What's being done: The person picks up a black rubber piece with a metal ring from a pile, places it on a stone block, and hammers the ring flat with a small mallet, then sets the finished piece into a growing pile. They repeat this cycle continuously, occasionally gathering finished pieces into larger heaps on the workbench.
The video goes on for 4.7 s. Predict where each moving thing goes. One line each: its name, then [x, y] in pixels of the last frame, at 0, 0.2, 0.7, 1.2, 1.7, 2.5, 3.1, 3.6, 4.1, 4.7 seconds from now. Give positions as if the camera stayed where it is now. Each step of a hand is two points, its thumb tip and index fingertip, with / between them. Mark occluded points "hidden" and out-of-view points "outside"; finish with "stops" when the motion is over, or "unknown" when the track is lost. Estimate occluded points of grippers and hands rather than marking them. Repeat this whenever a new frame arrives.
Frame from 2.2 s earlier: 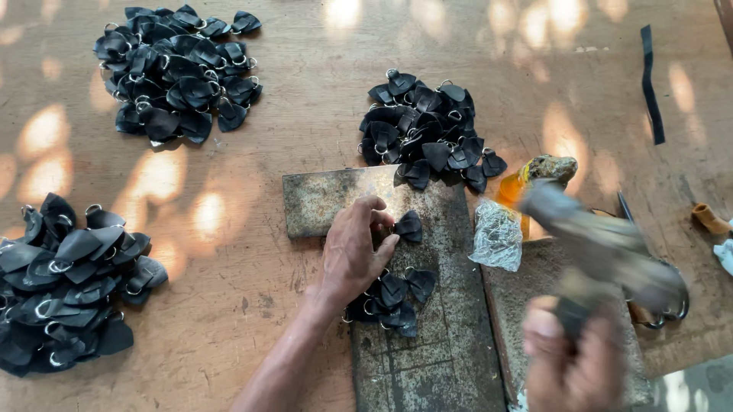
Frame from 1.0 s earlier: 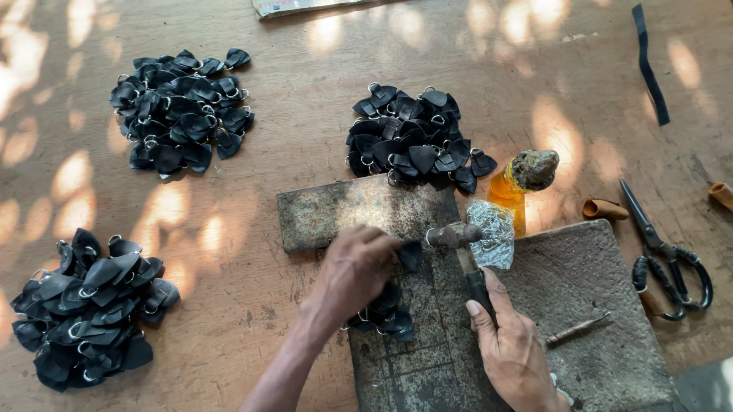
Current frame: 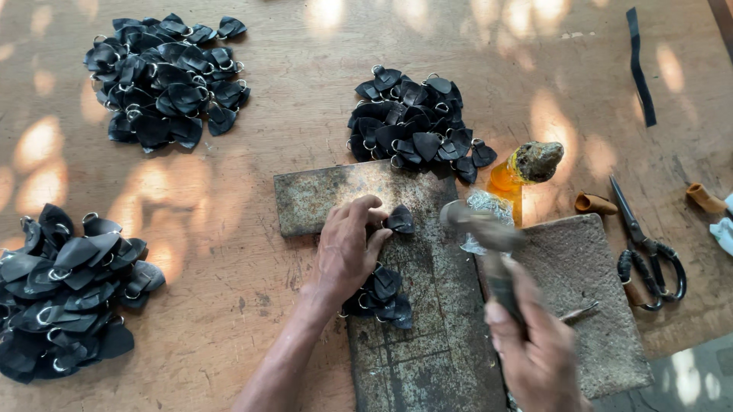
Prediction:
ball-peen hammer: [495, 265] [550, 285] [546, 246] [497, 248] [468, 259] [464, 262] [568, 291] [592, 277] [576, 275] [461, 264]
black tab with metal ring: [400, 221] [402, 226] [403, 226] [405, 222] [416, 179] [413, 174] [413, 174] [413, 174] [413, 174] hidden
black tab with metal ring: [386, 282] [386, 282] [386, 282] [386, 282] [386, 282] [397, 233] [399, 226] [399, 231] [399, 226] [398, 171]
left hand: [387, 231]/[377, 202] [392, 233]/[382, 202] [391, 232]/[378, 195] [395, 231]/[379, 194] [402, 176]/[400, 154] [385, 247]/[385, 243] [388, 236]/[378, 207] [388, 239]/[377, 205] [389, 238]/[375, 202] [390, 178]/[387, 155]
right hand: [492, 308]/[502, 261] [507, 309]/[514, 276] [509, 282]/[513, 251] [482, 282]/[489, 238] [475, 294]/[482, 250] [469, 298]/[477, 255] [531, 324]/[552, 275] [544, 310]/[549, 279] [538, 306]/[559, 263] [467, 297]/[476, 257]

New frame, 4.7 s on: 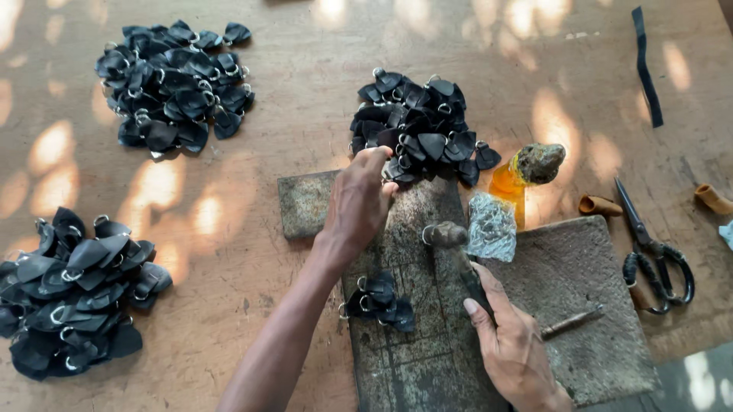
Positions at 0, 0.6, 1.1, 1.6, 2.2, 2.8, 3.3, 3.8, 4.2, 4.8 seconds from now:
ball-peen hammer: [463, 265] [461, 266] [462, 266] [463, 264] [506, 277] [603, 277] [558, 279] [462, 265] stops
black tab with metal ring: [379, 286] [386, 284] [395, 262] [398, 265] [404, 239] [404, 241] [404, 239] [400, 191] stops
black tab with metal ring: hidden hidden [382, 303] [382, 303] [382, 303] [382, 303] [382, 303] [382, 303] [382, 302] [400, 232]
left hand: [391, 180]/[389, 157] [369, 291]/[376, 283] [377, 267]/[381, 257] [384, 267]/[395, 257] [391, 248]/[382, 216] [391, 250]/[379, 213] [391, 248]/[376, 210] [390, 202]/[383, 179] [371, 313]/[369, 302] [388, 249]/[390, 237]
right hand: [469, 299]/[478, 259] [462, 300]/[474, 259] [462, 300]/[474, 257] [467, 301]/[476, 258] [498, 316]/[512, 269] [555, 324]/[572, 287] [524, 310]/[542, 270] [466, 298]/[474, 264] stops

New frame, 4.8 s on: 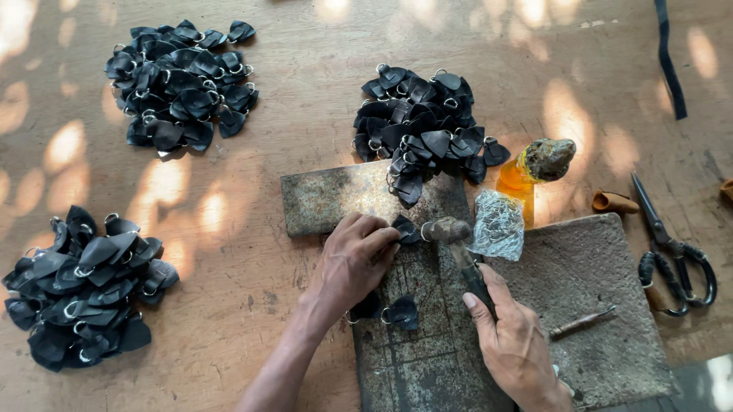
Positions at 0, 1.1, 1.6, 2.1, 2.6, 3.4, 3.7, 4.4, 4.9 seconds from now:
ball-peen hammer: [465, 262] [541, 261] [547, 275] [475, 262] [470, 263] [468, 266] [524, 282] [453, 270] [443, 273]
black tab with metal ring: [405, 230] [407, 237] [407, 233] [413, 197] stops
black tab with metal ring: [401, 312] [401, 312] [401, 312] [401, 312] [406, 298] [402, 243] stops
left hand: [394, 247]/[396, 235] [397, 248]/[382, 215] [398, 244]/[379, 209] [401, 198]/[395, 184] [390, 300]/[393, 297] [388, 259]/[387, 243] [392, 254]/[384, 238] [394, 255]/[378, 224] [393, 254]/[375, 223]
right hand: [468, 296]/[479, 266] [513, 301]/[527, 254] [509, 297]/[530, 256] [478, 297]/[489, 256] [470, 297]/[484, 255] [473, 302]/[480, 257] [514, 333]/[533, 283] [470, 302]/[470, 258] [461, 304]/[467, 260]

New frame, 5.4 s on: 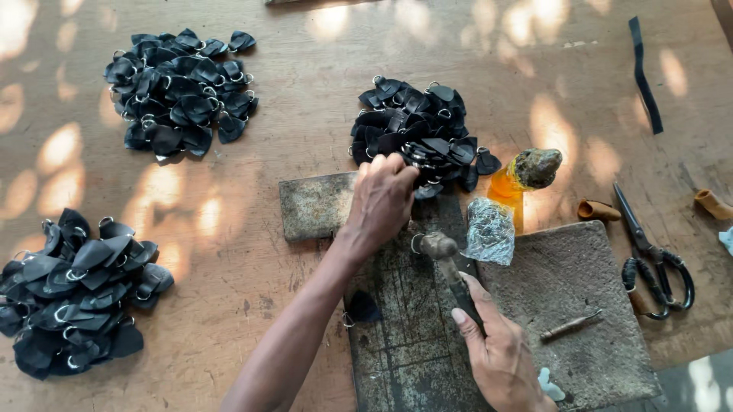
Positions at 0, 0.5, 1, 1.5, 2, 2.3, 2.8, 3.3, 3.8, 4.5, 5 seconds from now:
ball-peen hammer: [452, 277] [452, 275] [452, 275] [458, 271] [445, 276] [527, 287] [501, 288] [425, 289] [375, 248] stops
black tab with metal ring: [362, 308] [362, 308] [392, 252] [392, 250] [393, 247] [395, 250] [396, 247] [395, 219] [397, 188] hidden hidden
left hand: [409, 181]/[412, 176] [356, 324]/[349, 308] [379, 268]/[379, 253] [381, 259]/[376, 237] [385, 258]/[372, 231] [383, 257]/[371, 234] [386, 258]/[371, 230] [387, 233]/[382, 221] [405, 222]/[363, 131] [396, 197]/[388, 132] [190, 274]/[143, 241]
right hand: [458, 312]/[465, 269] [453, 310]/[462, 273] [453, 311]/[460, 268] [464, 310]/[471, 268] [462, 310]/[461, 264] [506, 317]/[518, 287] [484, 314]/[490, 277] [445, 329]/[438, 284] [432, 254]/[427, 237] [392, 199]/[393, 186] [220, 268]/[209, 236]

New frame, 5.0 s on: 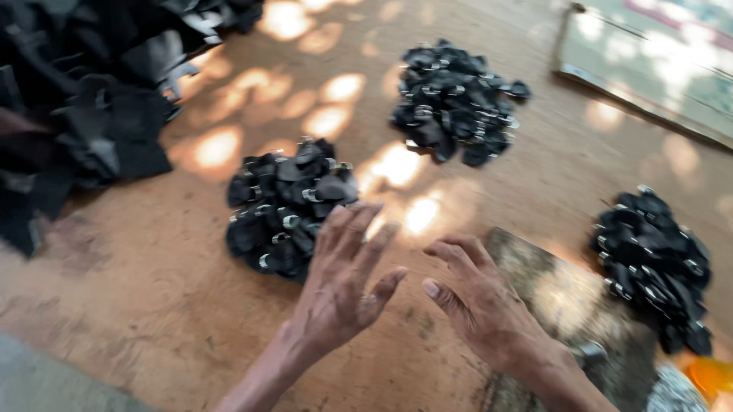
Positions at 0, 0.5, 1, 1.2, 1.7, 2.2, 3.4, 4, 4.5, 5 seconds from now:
ball-peen hammer: [586, 359] [586, 359] [586, 359] [586, 359] [586, 359] outside outside outside outside outside
heap of black tabs with rings: [289, 211] [296, 209] [342, 260] [377, 313] [430, 357] stops
black tab with metal ring: hidden hidden hidden hidden [464, 350] [472, 350] [567, 372] [571, 374] [569, 374] [568, 364]
left hand: [400, 274]/[390, 225] [295, 289]/[276, 159] [348, 343]/[344, 223] [381, 402]/[381, 274] outside/[413, 308] [449, 354]/[461, 335] [543, 372]/[565, 343] [543, 374]/[572, 334] [540, 372]/[568, 326] [554, 376]/[570, 365]
right hand: [424, 286]/[426, 250] [298, 185]/[303, 132] [336, 262]/[342, 210] [372, 320]/[378, 262] [509, 390]/[521, 345] outside outside outside outside outside

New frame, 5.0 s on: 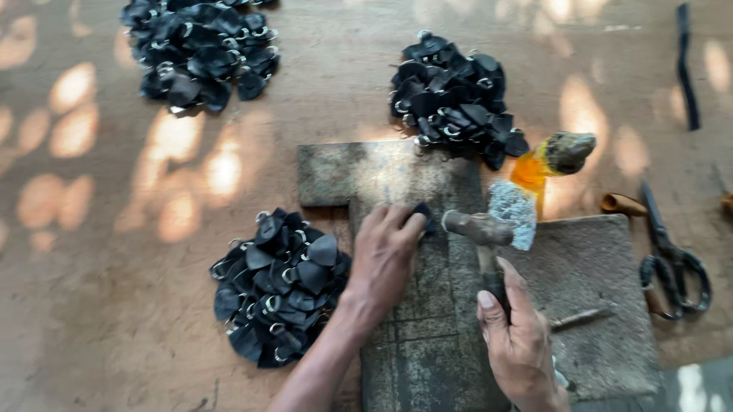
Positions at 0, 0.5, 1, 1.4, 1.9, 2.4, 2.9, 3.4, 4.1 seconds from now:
ball-peen hammer: [488, 263] [472, 260] [474, 261] [474, 260] [475, 260] [474, 257] [472, 257] stops
heap of black tabs with rings: [278, 286] [278, 286] [278, 286] [278, 286] [278, 286] [278, 286] [290, 250] [275, 247] [275, 247]
black tab with metal ring: [421, 219] [427, 164] stops
black tabs with metal rings, small bunch: hidden hidden [335, 255] [333, 256] [355, 215] [369, 198] [369, 198] [377, 200] [409, 226]
left hand: [413, 235]/[419, 219] [349, 269]/[339, 225] [330, 274]/[334, 241] [331, 279]/[333, 239] [352, 214]/[359, 208] [329, 368]/[247, 279] [335, 296]/[280, 219] [383, 212]/[377, 205] [378, 227]/[416, 200]
right hand: [485, 295]/[495, 259] [469, 290]/[474, 258] [469, 292]/[477, 260] [465, 292]/[476, 260] [465, 292]/[477, 259] [461, 291]/[476, 260] [460, 287]/[477, 257] [459, 282]/[475, 254] [464, 290]/[470, 259]

